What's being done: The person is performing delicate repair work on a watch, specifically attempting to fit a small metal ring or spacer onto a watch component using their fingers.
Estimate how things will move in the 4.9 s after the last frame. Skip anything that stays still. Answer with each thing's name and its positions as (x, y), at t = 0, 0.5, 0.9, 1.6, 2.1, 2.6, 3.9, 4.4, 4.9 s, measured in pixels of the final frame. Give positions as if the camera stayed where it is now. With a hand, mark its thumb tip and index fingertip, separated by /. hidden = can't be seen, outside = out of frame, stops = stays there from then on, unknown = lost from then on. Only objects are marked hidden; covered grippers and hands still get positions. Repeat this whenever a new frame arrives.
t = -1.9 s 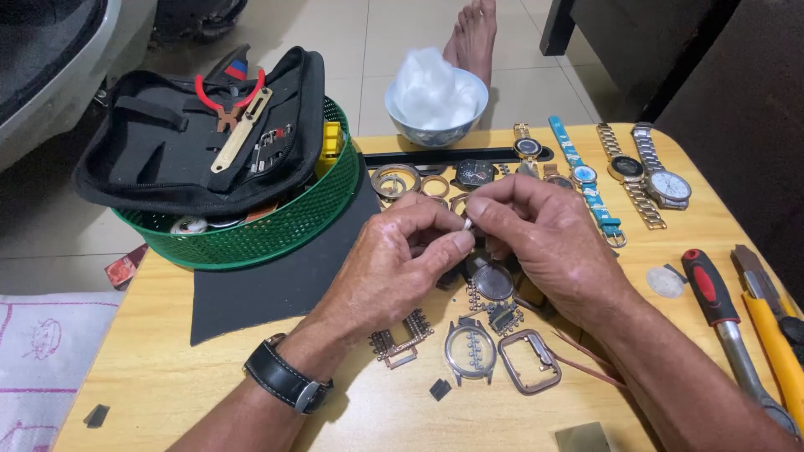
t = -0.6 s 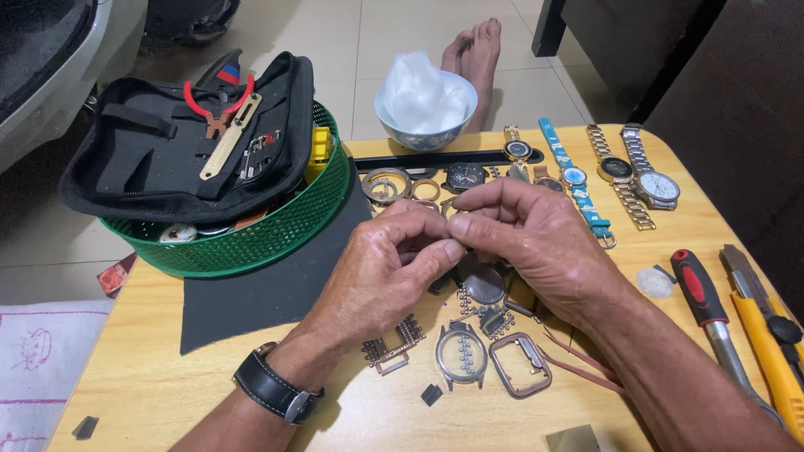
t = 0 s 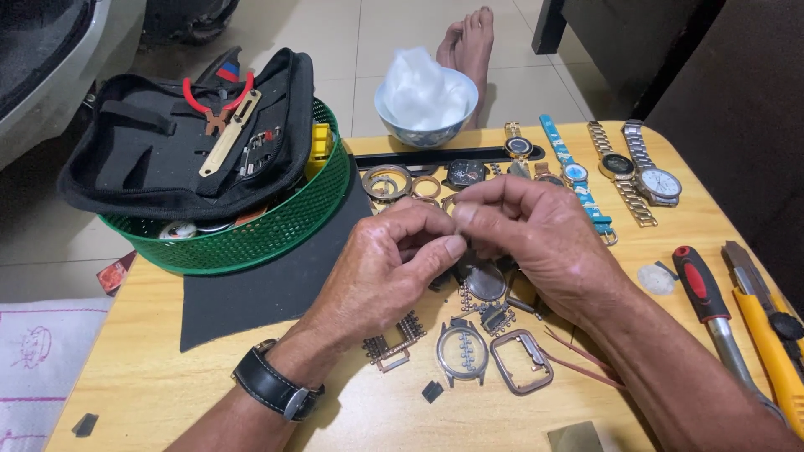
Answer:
small silver ring-shaped watch case: (457, 229) (455, 228) (454, 213) (456, 233) (455, 232) (459, 216) (461, 224) (466, 215) (468, 229)
small worn sandpaper scrap: hidden hidden (484, 201) hidden hidden (478, 199) (470, 210) (475, 199) (486, 197)
left hand: (456, 249)/(456, 253) (453, 249)/(456, 250) (449, 241)/(455, 229) (456, 253)/(456, 257) (455, 252)/(458, 253) (455, 242)/(460, 241) (459, 245)/(457, 251) (457, 243)/(464, 238) (457, 248)/(469, 237)
right hand: (464, 223)/(457, 205) (461, 224)/(458, 204) (501, 184)/(493, 163) (468, 225)/(460, 203) (469, 229)/(456, 201) (494, 192)/(483, 174) (479, 206)/(481, 192) (491, 191)/(482, 185) (498, 188)/(492, 180)

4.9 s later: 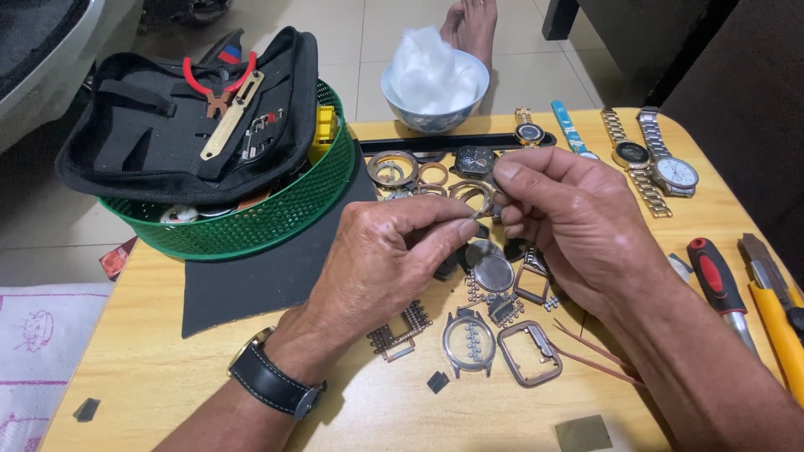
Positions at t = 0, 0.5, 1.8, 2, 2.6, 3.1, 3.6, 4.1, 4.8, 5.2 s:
small silver ring-shaped watch case: (476, 216) (475, 213) (470, 212) (467, 210) (472, 216) (470, 215) (468, 211) (463, 208) (437, 199) (437, 203)
small worn sandpaper scrap: (495, 183) (480, 192) (472, 194) (468, 201) (474, 205) (470, 207) (472, 201) (471, 196) (483, 229) (465, 234)
left hand: (465, 235)/(477, 224) (462, 230)/(470, 220) (464, 233)/(479, 241) (462, 229)/(475, 230) (465, 231)/(474, 240) (465, 231)/(476, 239) (463, 233)/(474, 232) (459, 228)/(465, 234) (430, 185)/(439, 205) (429, 186)/(437, 207)
right hand: (508, 173)/(501, 166) (495, 193)/(484, 183) (483, 200)/(475, 186) (480, 206)/(474, 191) (484, 204)/(482, 190) (480, 210)/(476, 195) (487, 207)/(478, 189) (482, 214)/(474, 190) (498, 234)/(488, 229) (469, 262)/(471, 241)

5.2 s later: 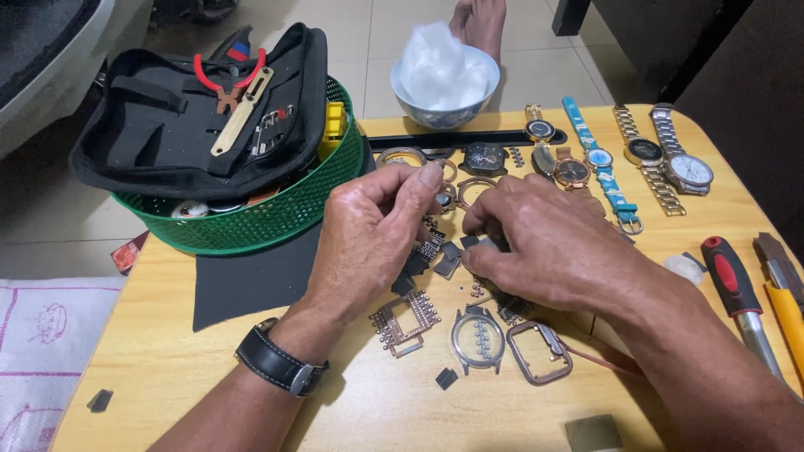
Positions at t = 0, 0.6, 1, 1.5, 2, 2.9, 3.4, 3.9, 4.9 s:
small silver ring-shaped watch case: (443, 198) (446, 197) (446, 196) (449, 178) (436, 177) (414, 173) (417, 168) (413, 173) (413, 179)
small dark sandpaper piece: (469, 247) (467, 249) (461, 219) (471, 199) (466, 182) (477, 180) (477, 180) (474, 182) (467, 194)
left hand: (435, 181)/(444, 202) (431, 175)/(444, 193) (432, 177)/(447, 194) (454, 192)/(457, 219) (452, 198)/(460, 209) (451, 197)/(456, 183) (449, 193)/(458, 171) (453, 201)/(454, 174) (455, 208)/(455, 202)
right hand: (476, 258)/(478, 237) (477, 258)/(479, 247) (476, 212)/(480, 209) (488, 191)/(480, 170) (477, 205)/(468, 165) (478, 207)/(472, 167) (487, 202)/(480, 172) (483, 202)/(472, 188) (477, 211)/(460, 197)

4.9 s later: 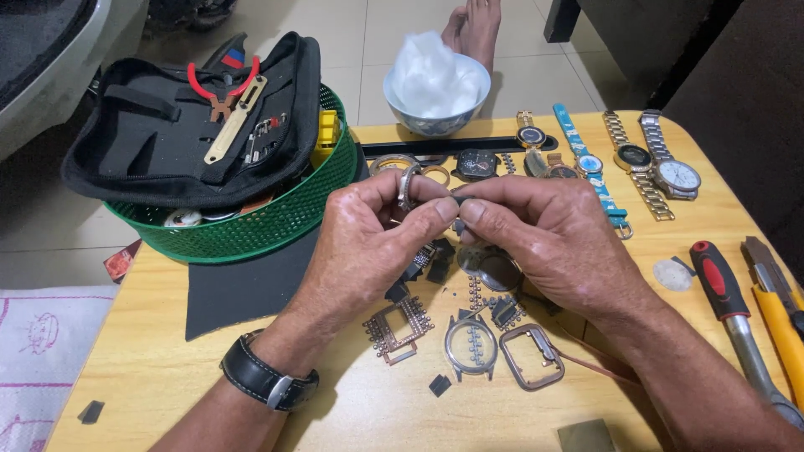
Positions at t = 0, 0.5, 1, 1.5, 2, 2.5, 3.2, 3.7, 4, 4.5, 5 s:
small silver ring-shaped watch case: (406, 187) (398, 181) (398, 177) (412, 190) (419, 197) (451, 192) (477, 226) (474, 223) (471, 220) stops
small dark sandpaper piece: (459, 201) (456, 197) (469, 184) (458, 202) (458, 211) (492, 172) (475, 213) (473, 209) stops
left hand: (447, 215)/(448, 209) (442, 206)/(443, 203) (431, 187)/(449, 191) (447, 211)/(446, 219) (446, 220)/(448, 231) (457, 219)/(457, 250) (477, 249)/(481, 254) (471, 245)/(477, 252) (467, 241)/(474, 246) (469, 242)/(471, 261) (466, 240)/(470, 257)
right hand: (469, 218)/(453, 204) (497, 188)/(464, 182) (489, 192)/(478, 199) (475, 204)/(462, 206) (470, 211)/(462, 221) (514, 176)/(502, 152) (491, 210)/(485, 190) (489, 208)/(482, 197) (486, 206)/(479, 190) (484, 208)/(478, 191) (487, 212)/(481, 195)

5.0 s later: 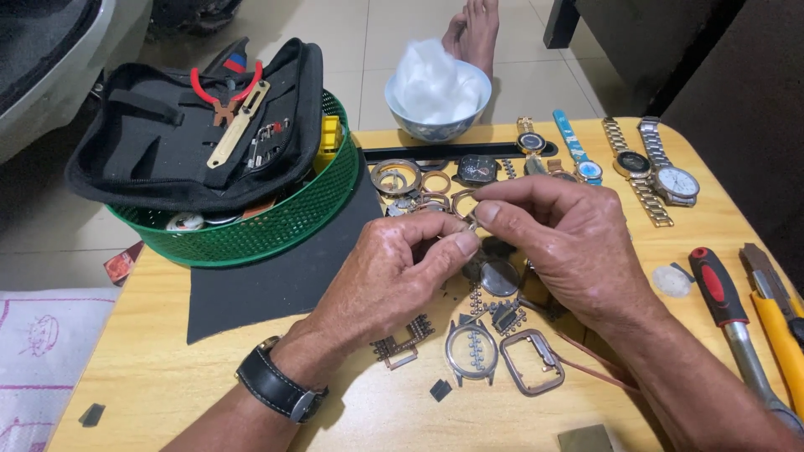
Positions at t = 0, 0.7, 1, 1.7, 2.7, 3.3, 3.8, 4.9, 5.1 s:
small silver ring-shaped watch case: (470, 223) (486, 212) (493, 202) (489, 203) stops
small dark sandpaper piece: (475, 212) (486, 199) (492, 193) (488, 193) (487, 191) (488, 192) stops
left hand: (469, 246)/(473, 262) (485, 229)/(483, 248) (491, 222)/(495, 235) (484, 227)/(489, 234) (483, 223)/(491, 228) (483, 226)/(490, 228) (485, 229)/(491, 235) (482, 227)/(484, 245) (481, 220)/(484, 237)
right hand: (489, 218)/(483, 200) (504, 206)/(490, 191) (504, 199)/(491, 181) (503, 197)/(491, 184) (502, 194)/(490, 179) (502, 195)/(489, 181) (500, 201)/(492, 182) stops

